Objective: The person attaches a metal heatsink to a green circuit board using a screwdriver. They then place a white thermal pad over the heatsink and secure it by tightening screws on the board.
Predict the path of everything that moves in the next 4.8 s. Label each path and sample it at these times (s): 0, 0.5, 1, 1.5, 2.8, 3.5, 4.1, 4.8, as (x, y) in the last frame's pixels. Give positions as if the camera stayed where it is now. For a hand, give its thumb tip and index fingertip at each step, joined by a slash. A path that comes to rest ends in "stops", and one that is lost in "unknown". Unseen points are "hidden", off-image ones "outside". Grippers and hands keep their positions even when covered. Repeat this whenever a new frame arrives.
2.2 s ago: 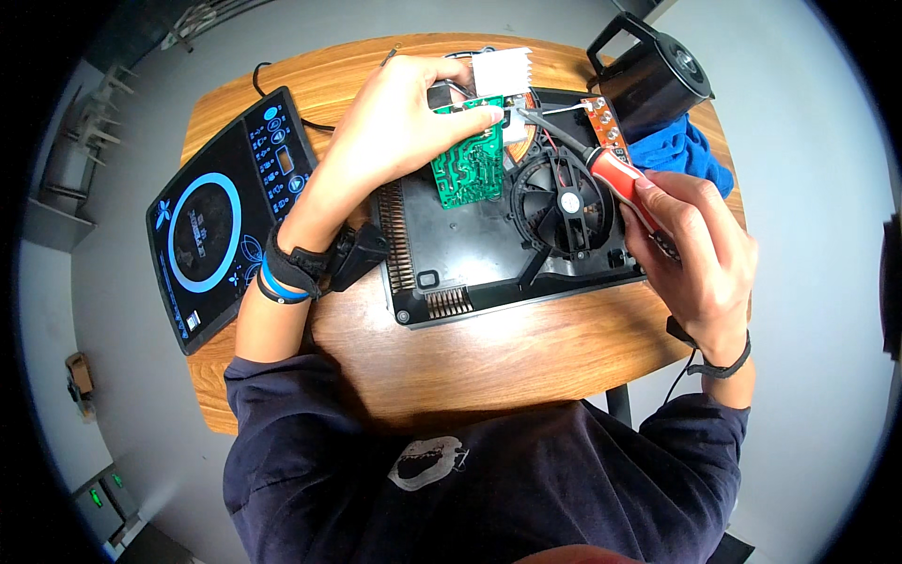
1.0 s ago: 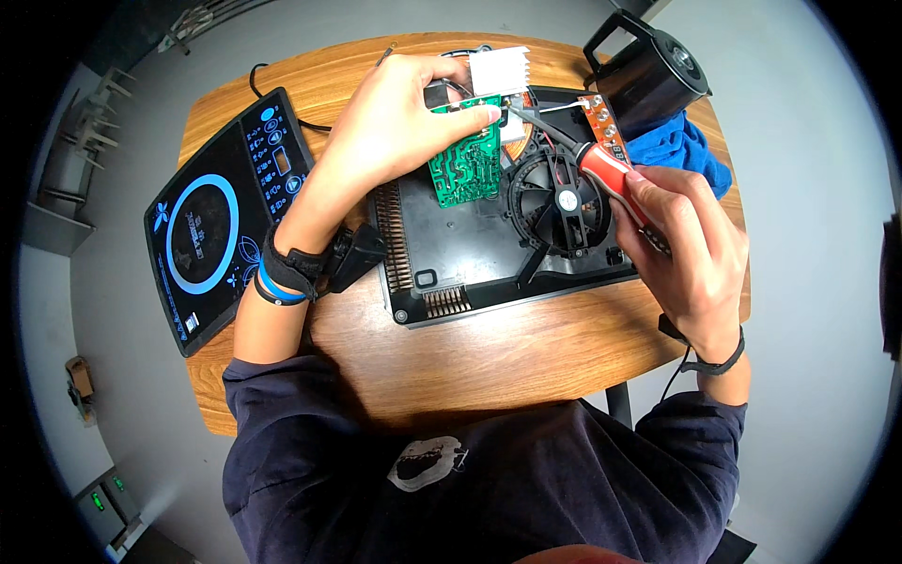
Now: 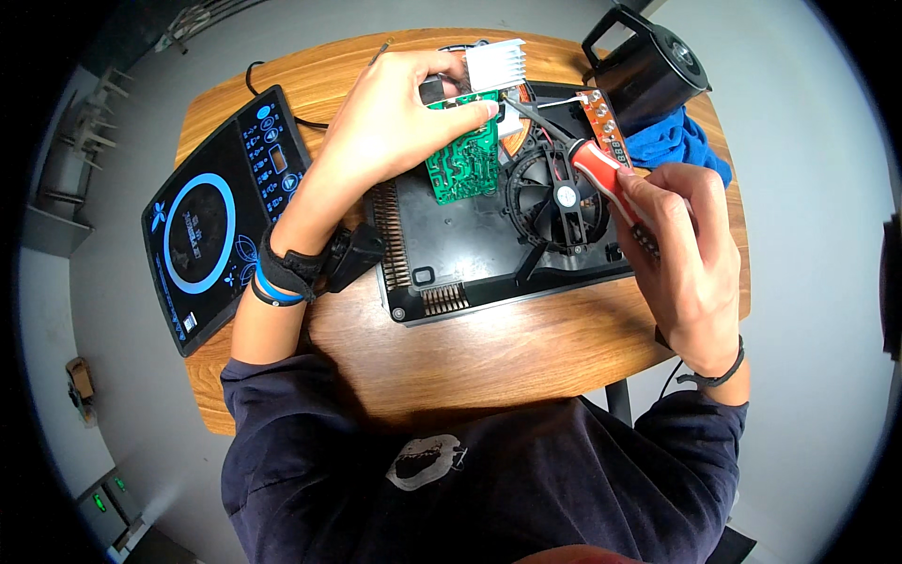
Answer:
screwdriver with stars-and-stripes handle: (595, 164) (588, 172) (586, 180) (576, 178) (589, 164) (592, 156) (596, 153) (568, 178)
right hand: (627, 215)/(630, 176) (610, 242)/(602, 200) (615, 257)/(604, 200) (595, 253)/(588, 212) (606, 229)/(634, 189) (610, 219)/(650, 174) (623, 211)/(659, 174) (584, 255)/(598, 235)

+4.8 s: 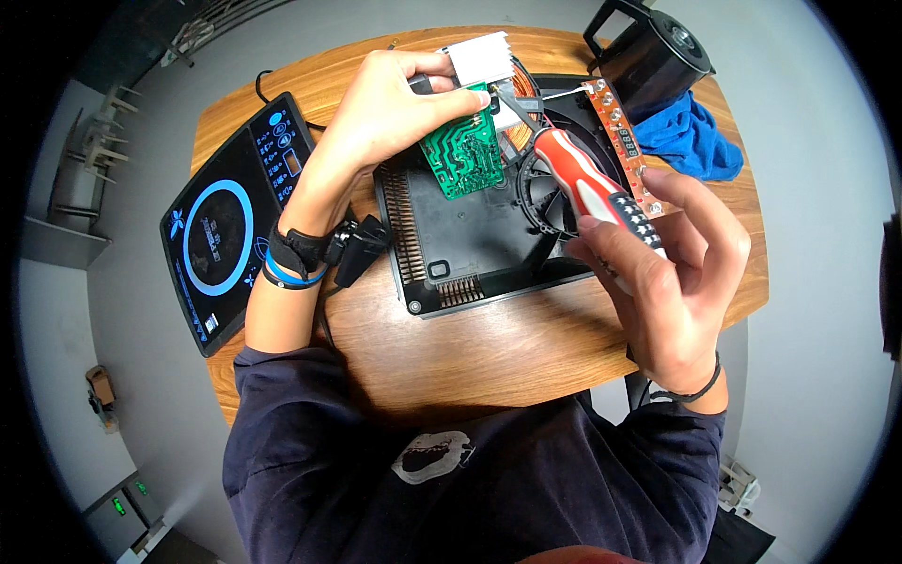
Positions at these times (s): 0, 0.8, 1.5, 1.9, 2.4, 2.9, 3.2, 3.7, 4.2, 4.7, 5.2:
screwdriver with stars-and-stripes handle: (569, 164) (576, 163) (546, 174) (529, 176) (531, 185) (549, 168) (563, 155) (591, 133) (593, 129) (588, 126) (586, 125)
left hand: (482, 103)/(473, 83) (484, 104)/(462, 97) (480, 81)/(470, 85) (464, 63)/(461, 77) (469, 67)/(461, 68) (479, 78)/(464, 68) (484, 105)/(458, 69) (489, 96)/(462, 73) (482, 97)/(463, 66) (482, 97)/(469, 73) (483, 98)/(472, 68)
right hand: (591, 241)/(601, 218) (601, 230)/(613, 186) (572, 260)/(547, 222) (545, 280)/(514, 243) (548, 263)/(527, 248) (560, 259)/(548, 230) (575, 240)/(574, 204) (600, 211)/(639, 142) (623, 191)/(653, 144) (615, 188)/(648, 144) (630, 190)/(658, 138)

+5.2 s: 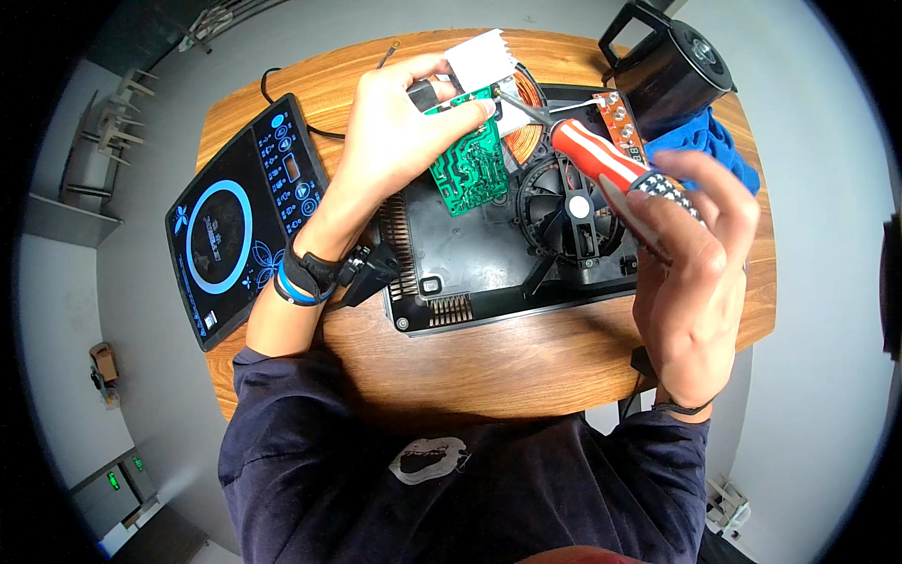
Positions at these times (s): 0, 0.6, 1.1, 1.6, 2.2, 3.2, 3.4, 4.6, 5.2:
right hand: (632, 220)/(664, 172) (653, 219)/(664, 164) (644, 217)/(670, 171) (640, 221)/(676, 166) (625, 219)/(679, 174) (617, 213)/(669, 154) (612, 210)/(660, 162) (620, 218)/(665, 177) (609, 227)/(675, 197)

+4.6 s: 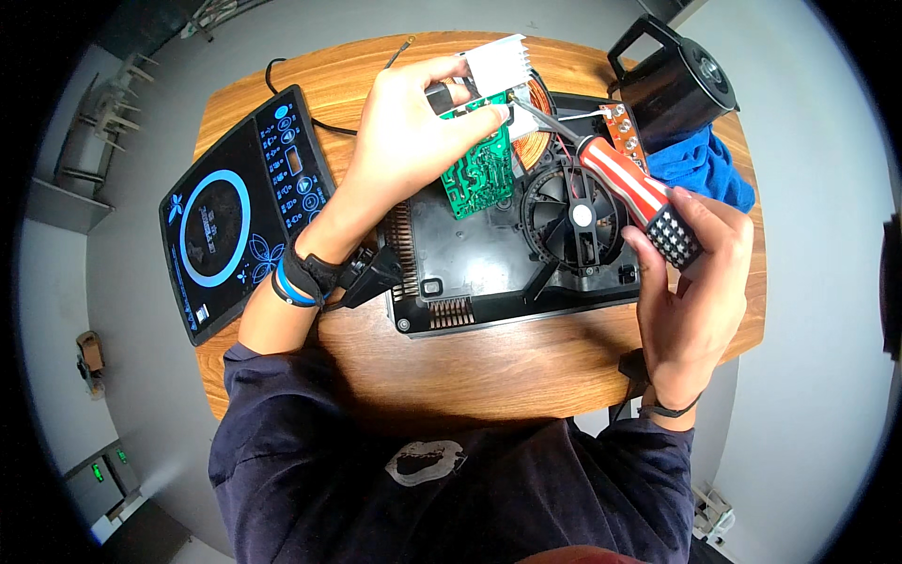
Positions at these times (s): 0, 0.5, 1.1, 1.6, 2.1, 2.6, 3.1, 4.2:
screwdriver with stars-and-stripes handle: (610, 168) (608, 172) (616, 169) (609, 168) (619, 173) (618, 171) (638, 185) (612, 206)
right hand: (628, 229)/(677, 194) (617, 238)/(685, 213) (625, 235)/(689, 204) (618, 230)/(691, 196) (641, 221)/(689, 217) (641, 221)/(691, 205) (656, 227)/(707, 196) (646, 242)/(666, 202)

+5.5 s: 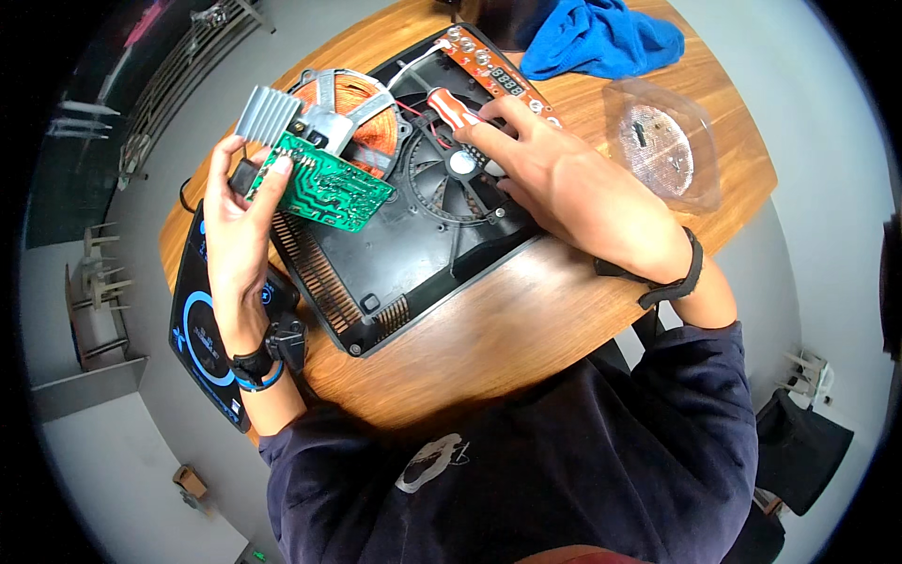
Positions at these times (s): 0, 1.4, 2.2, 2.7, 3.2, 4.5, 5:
green circuit board with metal heatsink: (318, 180) (314, 180) (314, 185) (311, 187) (312, 184) (315, 185) (280, 190)
left hand: (282, 164)/(254, 139) (292, 170)/(273, 159) (304, 165)/(274, 171) (304, 166)/(272, 172) (301, 167)/(273, 173) (301, 172)/(280, 157) (315, 228)/(298, 208)
right hand: (517, 173)/(472, 130) (659, 132)/(652, 121) (411, 117)/(379, 92) (386, 142)/(358, 121) (383, 137)/(357, 119) (384, 129)/(380, 108) (376, 193)/(353, 182)

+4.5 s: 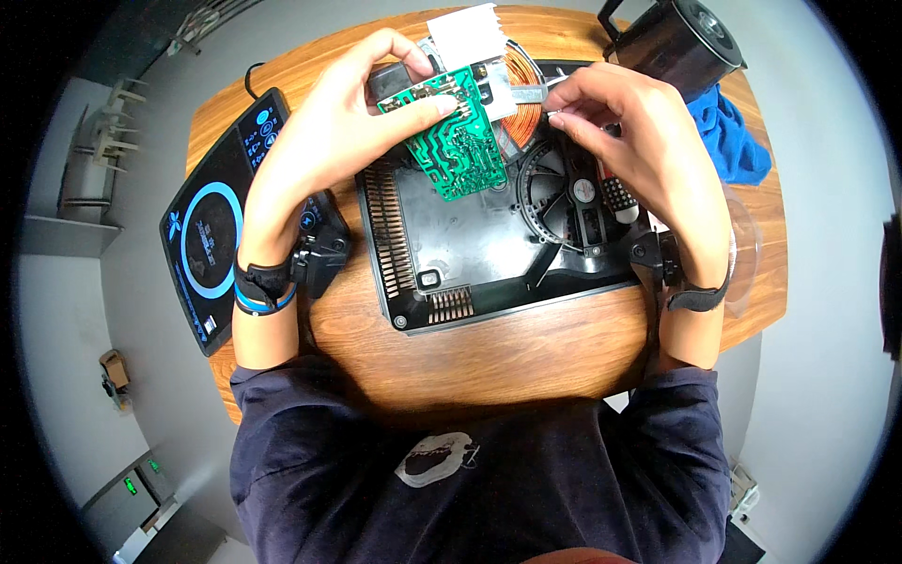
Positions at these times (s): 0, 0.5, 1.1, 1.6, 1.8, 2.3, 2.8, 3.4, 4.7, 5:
screwdriver with stars-and-stripes handle: (606, 166) (606, 166) (606, 166) (600, 150) (603, 153) (609, 164) (636, 149) (634, 161) (612, 171) (611, 167)
small metal screw: (550, 114) hidden hidden hidden hidden hidden hidden hidden (465, 145) (462, 142)
left hand: (447, 108)/(427, 81) (466, 173)/(457, 142) (478, 204)/(475, 190) (472, 175)/(465, 170) (466, 176)/(463, 169) (462, 168)/(461, 164) (451, 160)/(454, 155) (436, 144)/(439, 145) stops
right hand: (556, 120)/(562, 100) (542, 175)/(533, 153) (512, 212)/(524, 185) (598, 163)/(597, 126) (605, 168)/(591, 126) (603, 176)/(605, 152) (615, 158)/(638, 147) (613, 187)/(624, 140) (590, 195)/(595, 146) (590, 191)/(595, 141)

